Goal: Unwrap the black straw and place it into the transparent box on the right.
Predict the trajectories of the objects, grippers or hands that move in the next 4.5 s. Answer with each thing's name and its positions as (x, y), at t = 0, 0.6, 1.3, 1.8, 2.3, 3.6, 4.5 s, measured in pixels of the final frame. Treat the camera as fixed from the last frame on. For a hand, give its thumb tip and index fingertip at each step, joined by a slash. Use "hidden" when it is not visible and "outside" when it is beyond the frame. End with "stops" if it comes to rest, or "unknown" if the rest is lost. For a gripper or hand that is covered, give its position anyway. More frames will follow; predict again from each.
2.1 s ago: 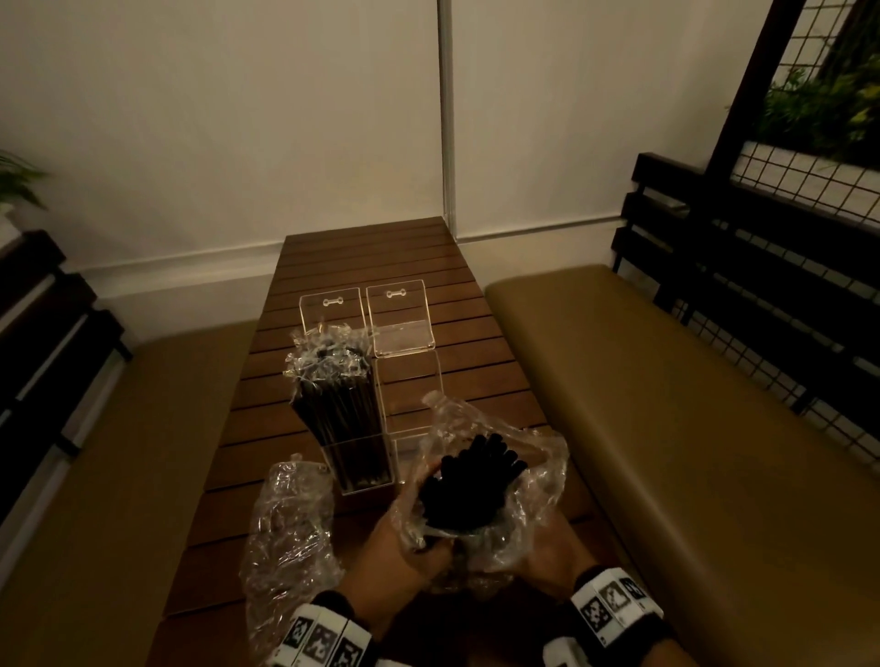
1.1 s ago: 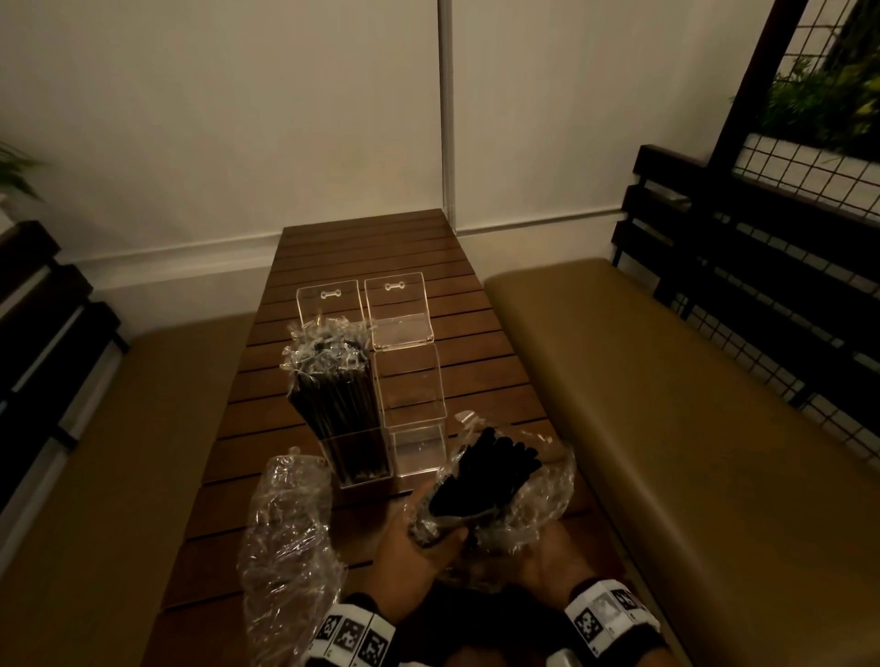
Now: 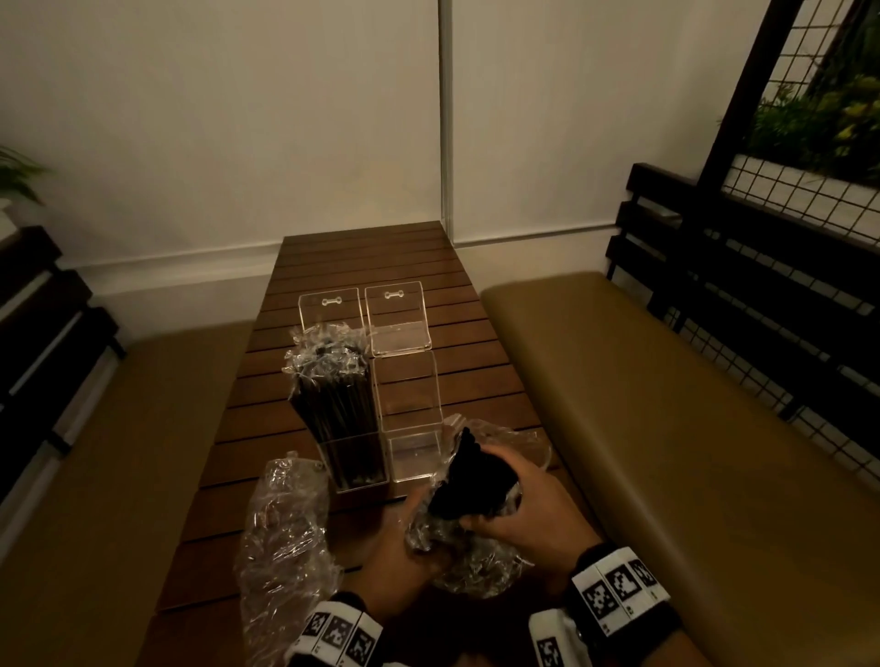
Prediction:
bundle of black straws: (472, 484) (467, 498) (464, 484) (466, 481) (469, 474) (459, 479) (450, 481)
left hand: (466, 544)/(461, 485) (471, 568)/(460, 486) (419, 456)/(455, 459) (434, 436)/(465, 449) (396, 454)/(418, 438) (466, 518)/(451, 496) (454, 512)/(446, 489)
right hand: (459, 524)/(472, 453) (442, 542)/(457, 472) (446, 521)/(449, 471) (452, 522)/(447, 454) (470, 490)/(474, 474) (467, 507)/(469, 496) (466, 489)/(474, 472)

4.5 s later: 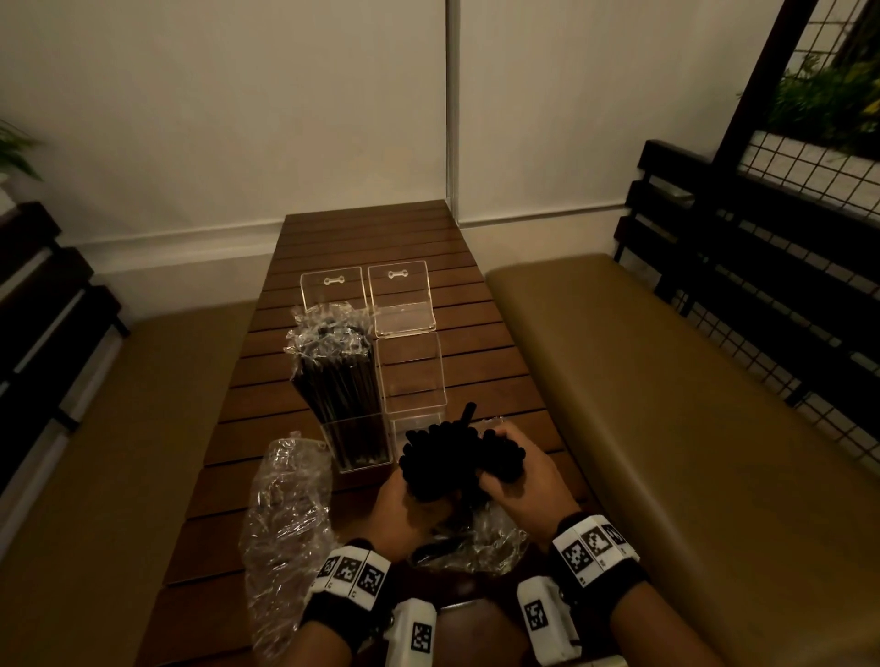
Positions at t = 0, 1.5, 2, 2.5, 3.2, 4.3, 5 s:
bundle of black straws: (454, 463) (445, 463) (436, 465) stops
handful of black straws: hidden (521, 437) (519, 425) (514, 441) (543, 399) (510, 423) (503, 415)
right hand: (470, 471)/(479, 454) (493, 435)/(497, 439) (499, 427)/(489, 412) (483, 452)/(487, 442) (529, 369)/(532, 364) (483, 419)/(488, 402) (474, 413)/(477, 408)

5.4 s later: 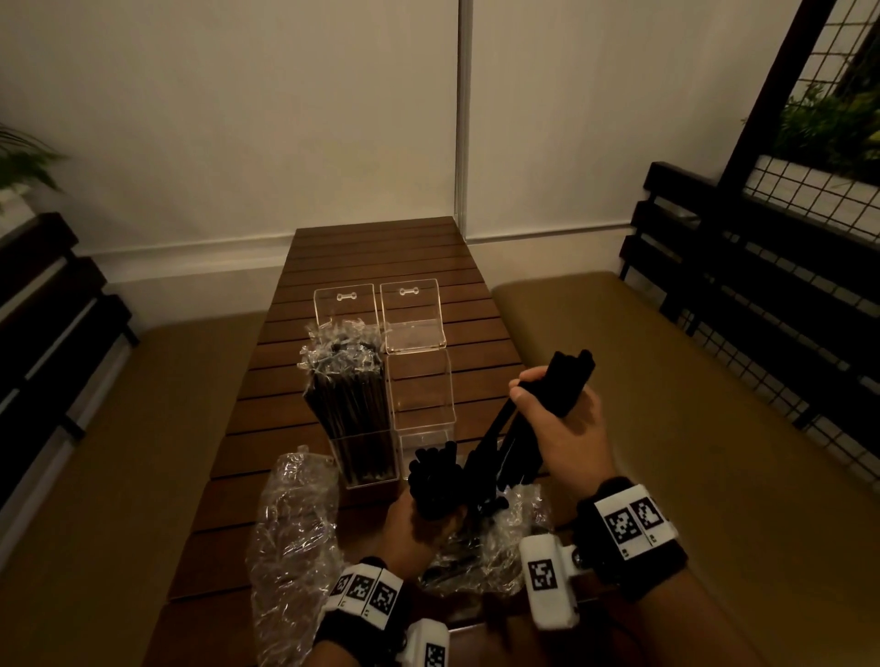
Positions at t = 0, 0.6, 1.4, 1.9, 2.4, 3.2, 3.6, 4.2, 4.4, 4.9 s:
bundle of black straws: (444, 483) (450, 483) (431, 489) (434, 489) (449, 484) (433, 492) (426, 494) stops
handful of black straws: (538, 419) (545, 318) (442, 349) (420, 397) (420, 397) (420, 397) (420, 397) (420, 397) (420, 397) hidden
handful of black straws: hidden hidden hidden hidden hidden (482, 478) (487, 462) (501, 330) (459, 339) (439, 363)
left hand: (461, 511)/(452, 489) (460, 511)/(455, 485) (460, 508)/(453, 475) (463, 508)/(455, 473) (460, 505)/(458, 483) (447, 522)/(445, 495) (443, 525)/(438, 499) (447, 522)/(436, 493) (448, 517)/(436, 489) (448, 513)/(441, 485)
right hand: (515, 388)/(520, 385) (528, 274)/(534, 269) (423, 321)/(427, 312) (417, 328)/(425, 314) (561, 404)/(541, 383) (469, 493)/(457, 464) (468, 458)/(466, 459) (500, 289)/(487, 304) (450, 308)/(451, 312) (427, 347)/(429, 344)

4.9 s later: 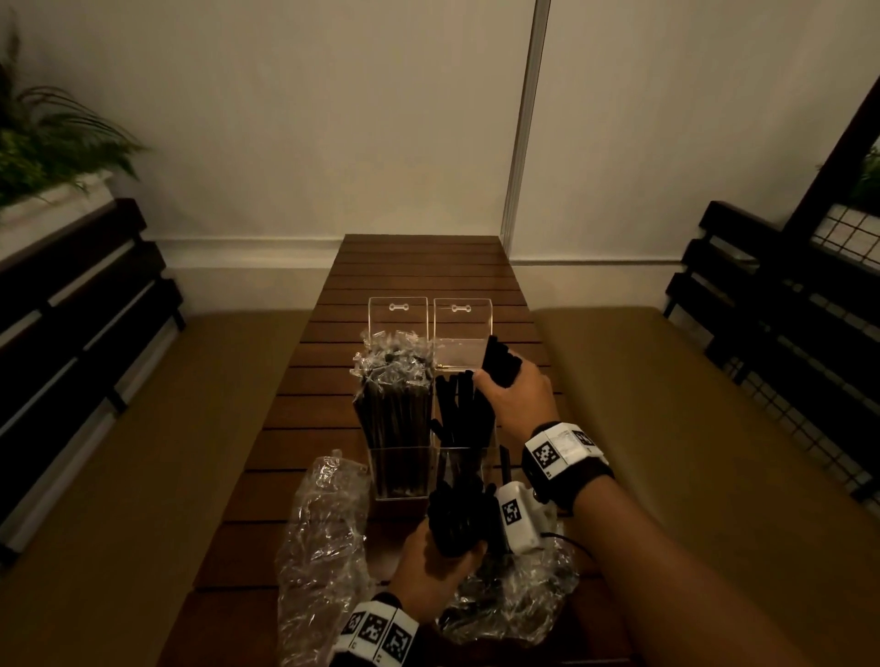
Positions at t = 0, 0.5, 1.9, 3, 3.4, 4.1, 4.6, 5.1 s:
right hand: (479, 368)/(480, 365) (476, 351)/(489, 355) (504, 534)/(492, 492) (583, 461)/(555, 448) (550, 475)/(542, 438) (481, 526)/(479, 462) (478, 519)/(477, 482) (482, 484)/(486, 484)

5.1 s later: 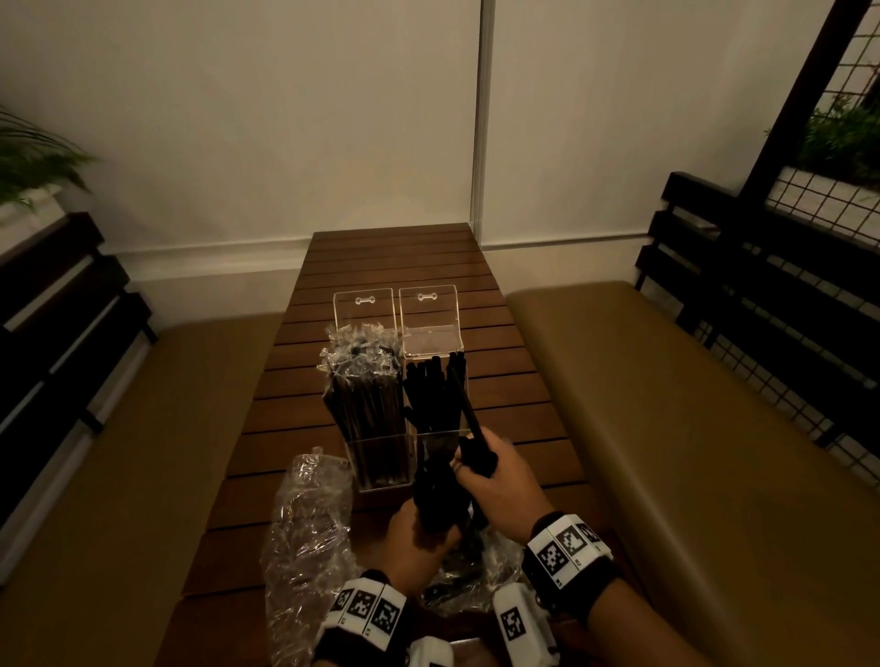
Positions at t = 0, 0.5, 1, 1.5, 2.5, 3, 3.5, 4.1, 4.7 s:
bundle of black straws: (439, 499) (430, 493) (426, 487) (428, 481) (409, 484) (418, 490) (422, 489) stops
handful of black straws: (476, 461) (485, 461) (488, 469) (490, 469) (498, 462) (512, 418) (490, 459) (471, 463) (521, 397)
left hand: (458, 523)/(465, 503) (458, 510)/(450, 494) (450, 502)/(445, 496) (458, 491)/(449, 482) (442, 497)/(433, 486) (445, 504)/(435, 501) (451, 501)/(440, 489) (455, 512)/(454, 499) (454, 507)/(447, 491)
right hand: (455, 465)/(458, 464) (467, 456)/(460, 451) (466, 463)/(469, 454) (475, 465)/(480, 467) (480, 455)/(485, 452) (503, 368)/(509, 378) (469, 442)/(473, 445) (449, 470)/(444, 452) (515, 357)/(522, 355)

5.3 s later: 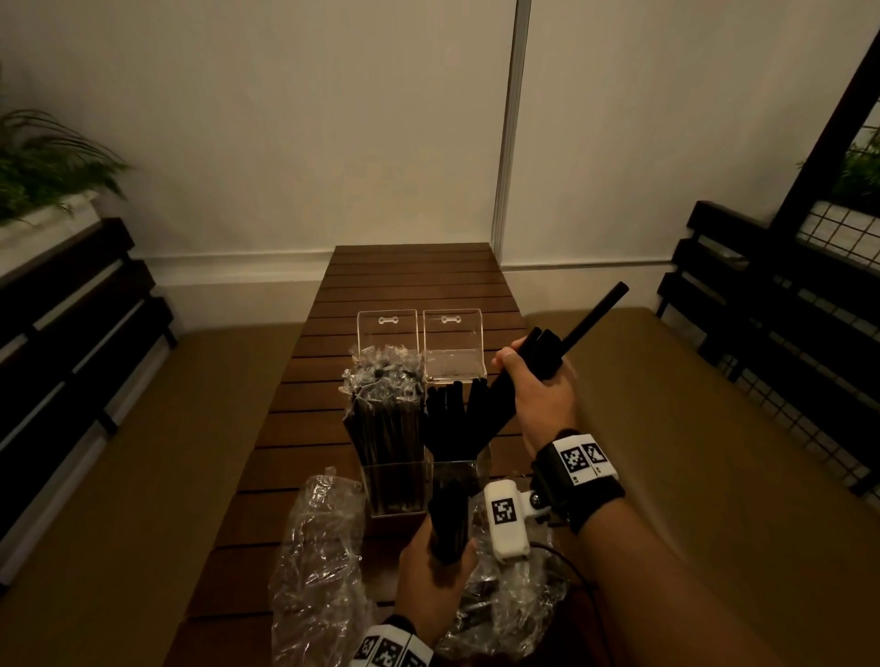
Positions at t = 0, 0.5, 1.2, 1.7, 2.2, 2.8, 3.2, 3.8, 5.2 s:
bundle of black straws: (448, 520) (449, 520) (448, 518) (449, 519) (450, 519) (446, 518) (464, 524) (480, 521) (533, 498)
clear plastic straw wrapper: (505, 591) (505, 591) (505, 591) (505, 591) (505, 591) (505, 591) (505, 591) (505, 591) (479, 599)
handful of black straws: (509, 392) (481, 395) (484, 387) (471, 408) (458, 420) hidden hidden hidden hidden
left hand: (474, 545)/(464, 505) (478, 538)/(467, 504) (474, 536)/(468, 505) (476, 539)/(466, 507) (474, 539)/(464, 502) (473, 541)/(466, 526) (475, 539)/(483, 519) (449, 643)/(420, 594) (420, 589)/(430, 579)
right hand: (502, 351)/(508, 351) (456, 379)/(461, 379) (463, 359)/(469, 367) (447, 400)/(455, 376) (455, 376)/(480, 331) (517, 400)/(502, 397) (435, 568)/(451, 483) (460, 534)/(459, 503) (499, 480)/(503, 479)

